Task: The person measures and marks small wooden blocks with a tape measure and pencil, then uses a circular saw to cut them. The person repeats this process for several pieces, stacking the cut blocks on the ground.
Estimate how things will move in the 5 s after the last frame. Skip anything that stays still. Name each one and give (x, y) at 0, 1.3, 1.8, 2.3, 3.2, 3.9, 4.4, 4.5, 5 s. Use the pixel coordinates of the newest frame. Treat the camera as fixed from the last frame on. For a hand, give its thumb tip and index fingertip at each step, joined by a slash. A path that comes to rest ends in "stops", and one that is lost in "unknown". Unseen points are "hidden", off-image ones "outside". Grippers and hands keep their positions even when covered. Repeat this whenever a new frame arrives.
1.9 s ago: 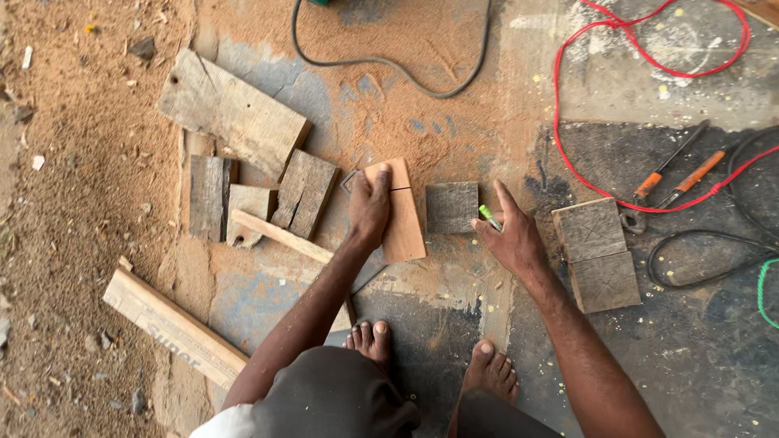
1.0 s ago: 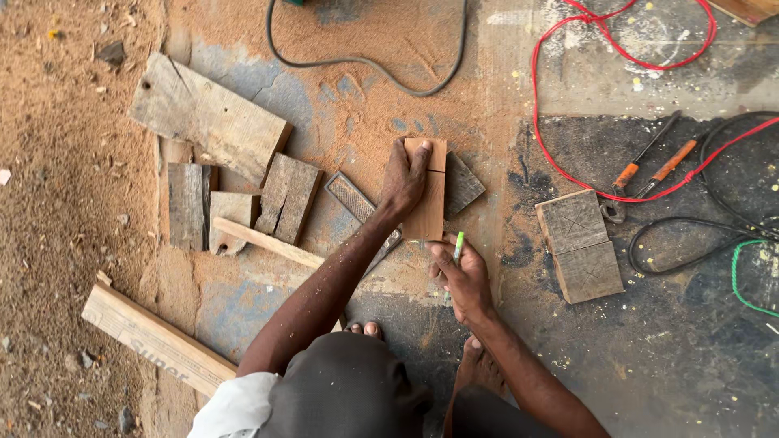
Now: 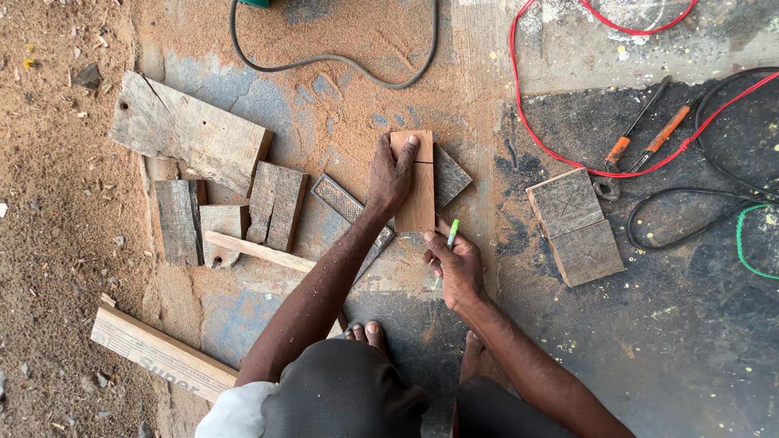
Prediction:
reddish-brown wooden block with a black line: (413, 181) (414, 181) (417, 180) (420, 178) (421, 179) (422, 178) (422, 178) (421, 178) (346, 204)
green marking pencil: (449, 245) (448, 245) (449, 245) (452, 242) (457, 244) (465, 201) (464, 184) stops
left hand: (415, 135)/(402, 134) (416, 134)/(401, 131) (420, 135)/(402, 131) (420, 132)/(406, 128) (423, 133)/(404, 129) (424, 133)/(403, 126) (424, 131)/(396, 123) (424, 131)/(397, 122) (329, 154)/(328, 162)
right hand: (429, 239)/(432, 219) (430, 236)/(430, 217) (430, 236)/(428, 219) (433, 234)/(434, 216) (442, 237)/(440, 228) (457, 200)/(458, 187) (458, 195)/(456, 184) (456, 195)/(455, 182) (433, 214)/(480, 157)

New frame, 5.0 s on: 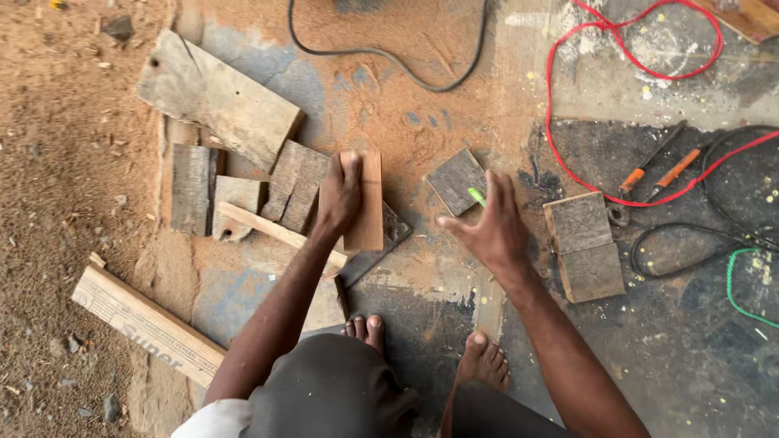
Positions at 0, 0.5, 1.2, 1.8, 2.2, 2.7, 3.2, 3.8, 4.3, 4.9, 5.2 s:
reddish-brown wooden block with a black line: (362, 201) (366, 217) (371, 207) (362, 242) (369, 239) (370, 230) (435, 191) (428, 189) stops
green marking pencil: (480, 200) (599, 240) hidden hidden (383, 276) (472, 201) (454, 255) stops
dark grey square wooden block: (459, 181) (593, 221) stops
light grey square wooden block: (321, 307) (321, 307) (309, 273) (433, 162) (469, 178) (455, 182) stops
left hand: (357, 149)/(351, 158) (319, 240)/(312, 237) (326, 298)/(285, 244) (433, 176)/(444, 124) (445, 183)/(450, 128) (392, 241)/(343, 196) (454, 194)/(410, 152) (447, 167)/(408, 144) stops
right hand: (447, 222)/(499, 175) (567, 246)/(619, 217) (364, 232)/(401, 169) (349, 264)/(381, 209) (380, 285)/(393, 256) (453, 223)/(486, 170) (431, 247)/(431, 237) (442, 239)/(443, 225) stops

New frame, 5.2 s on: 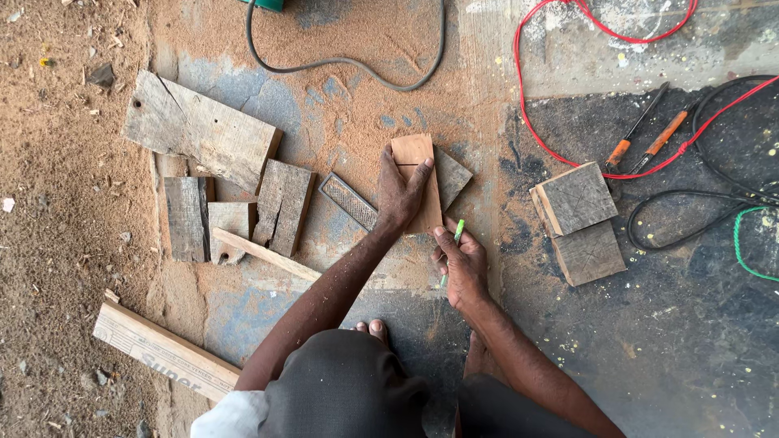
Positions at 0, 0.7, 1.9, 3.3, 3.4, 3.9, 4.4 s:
green marking pencil: (454, 246) (498, 206) (467, 198) (455, 238) (458, 246) stops
left hand: (432, 159)/(389, 140) (434, 159)/(397, 140) (435, 155)/(392, 136) (400, 152)/(397, 146) (401, 152)/(400, 146) (399, 156)/(397, 148) (399, 158)/(398, 154)
right hand: (439, 231)/(438, 216) (492, 214)/(494, 198) (457, 204)/(458, 192) (439, 238)/(448, 219) (435, 242)/(442, 223) (441, 238)/(443, 223) (441, 239)/(445, 225)

